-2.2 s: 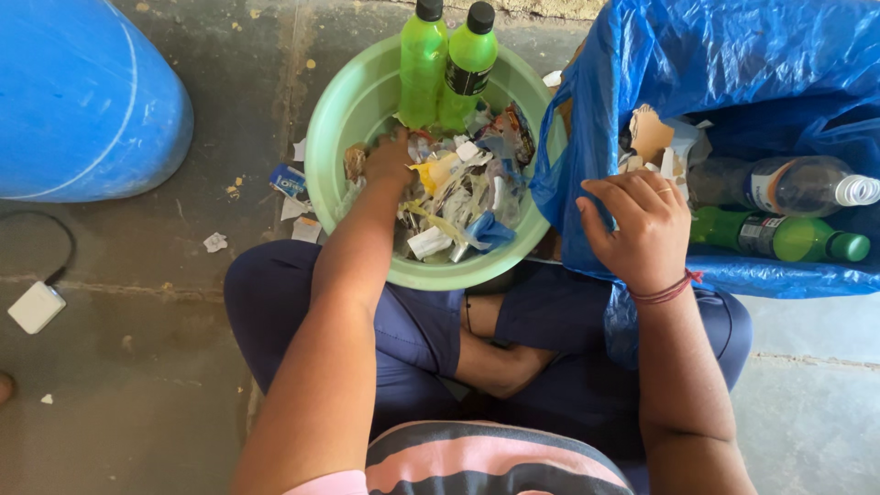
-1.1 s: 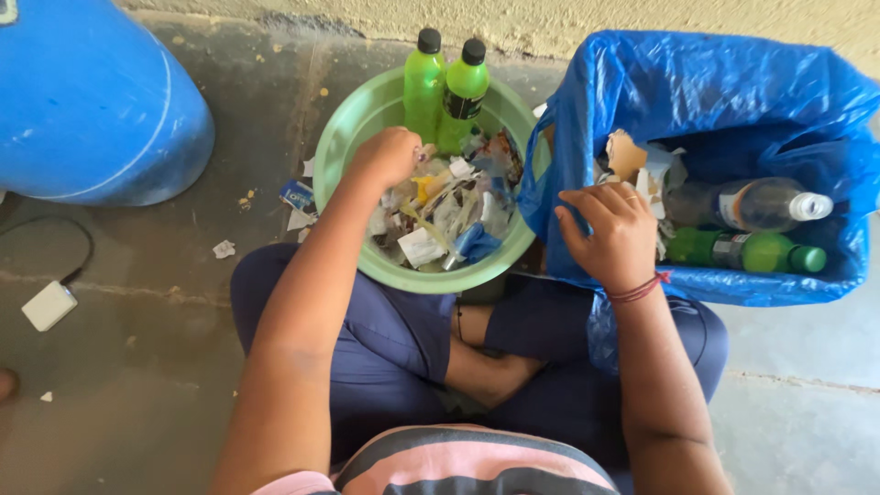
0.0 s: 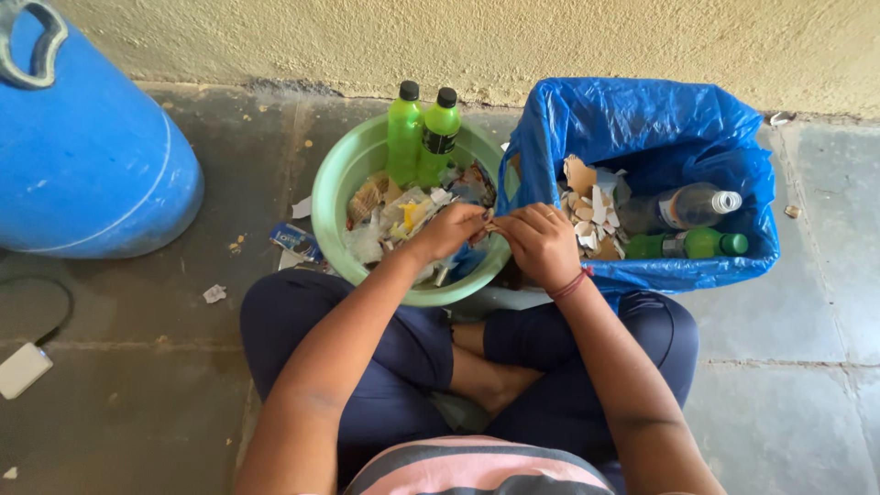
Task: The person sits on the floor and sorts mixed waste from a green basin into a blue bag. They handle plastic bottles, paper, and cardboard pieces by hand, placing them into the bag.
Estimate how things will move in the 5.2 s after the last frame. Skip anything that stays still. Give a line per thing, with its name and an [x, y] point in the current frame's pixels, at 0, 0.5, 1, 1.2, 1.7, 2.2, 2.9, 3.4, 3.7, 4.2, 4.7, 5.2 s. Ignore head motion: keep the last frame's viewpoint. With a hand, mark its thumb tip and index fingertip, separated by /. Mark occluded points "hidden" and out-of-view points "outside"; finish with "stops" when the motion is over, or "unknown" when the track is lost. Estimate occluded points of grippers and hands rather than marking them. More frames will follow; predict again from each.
unlabelled green plastic bottle with black cap: [404, 135] [404, 135] [404, 135] [399, 144] [463, 211] [511, 208] [687, 159] [640, 165] stops
small brown cardboard scrap: [490, 223] [593, 193] hidden hidden hidden hidden hidden hidden hidden hidden hidden hidden
bunch of mixed paper and plastic scraps: [410, 220] [410, 220] [410, 220] [410, 220] [410, 220] [410, 220] [410, 220] [410, 220] [410, 220] [410, 220] [406, 239] [390, 213]
left hand: [490, 217]/[480, 236] [441, 189]/[438, 199] [396, 109]/[396, 60] [404, 124]/[398, 93] [483, 226]/[483, 185] [465, 193]/[455, 149] [449, 185]/[441, 162] [453, 188]/[446, 166] [446, 180]/[438, 158] [429, 188]/[420, 164] [415, 246]/[411, 237] [362, 185]/[362, 185]
right hand: [498, 229]/[499, 224] [600, 188]/[598, 175] [574, 200]/[584, 184] [576, 200]/[585, 183] [514, 233]/[515, 204] [544, 222]/[563, 191] [713, 190]/[747, 166] [690, 190]/[692, 171] [686, 191]/[690, 175] [555, 204]/[557, 199] [545, 206]/[548, 200] [544, 206]/[547, 198]

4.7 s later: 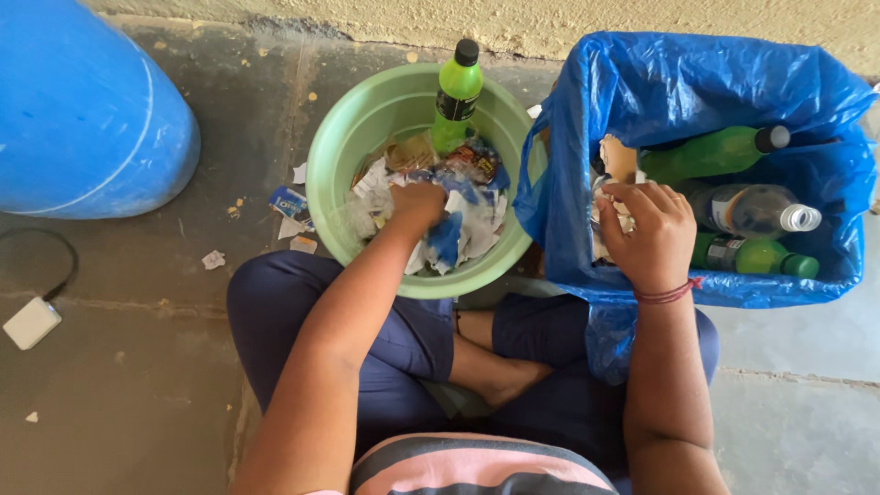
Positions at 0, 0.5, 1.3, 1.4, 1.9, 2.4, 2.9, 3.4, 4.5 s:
bunch of mixed paper and plastic scraps: [433, 213] [418, 185] [406, 172] [404, 171] [385, 150] [389, 159] [389, 142] [394, 155] [396, 160]
left hand: [441, 218]/[437, 207] [388, 148]/[388, 147] [445, 248]/[466, 211] [445, 215]/[457, 206] [401, 165]/[398, 139] [429, 235]/[434, 201] [409, 173]/[414, 168] [431, 212]/[433, 187] [425, 204]/[422, 197]

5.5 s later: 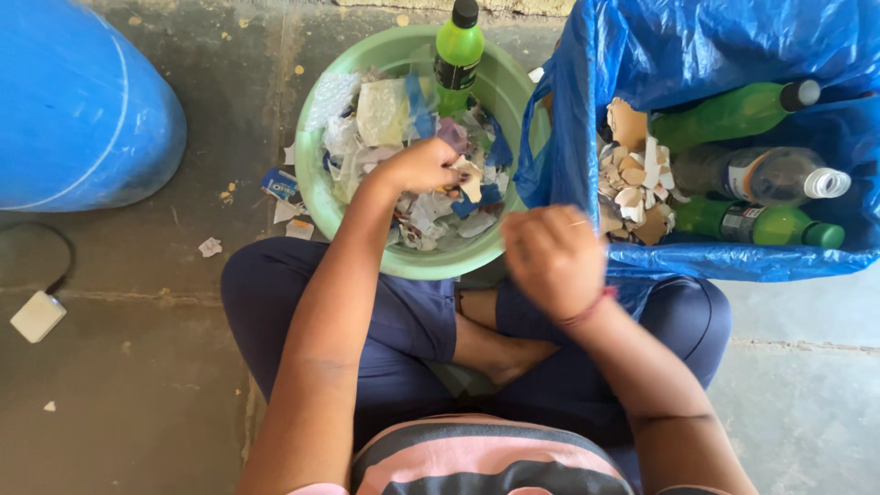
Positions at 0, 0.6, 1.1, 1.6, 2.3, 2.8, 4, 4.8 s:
thin tan cardboard piece: [470, 186] [531, 231] [635, 177] hidden hidden hidden hidden hidden
white and brown torn cardboard scrap: [463, 168] [475, 157] [471, 146] [493, 170] [642, 211] hidden hidden hidden
left hand: [464, 180]/[463, 183] [477, 172]/[472, 186] [474, 156]/[482, 184] [493, 179]/[494, 205] [409, 173]/[409, 170] [473, 202]/[485, 171] [442, 173]/[435, 160] [457, 166]/[461, 165]
right hand: [509, 223]/[514, 228] [531, 228]/[537, 226] [630, 175]/[635, 171] [484, 222]/[491, 208] [638, 185]/[641, 204] [614, 171]/[629, 183] [608, 174]/[620, 178] [609, 182]/[623, 181]

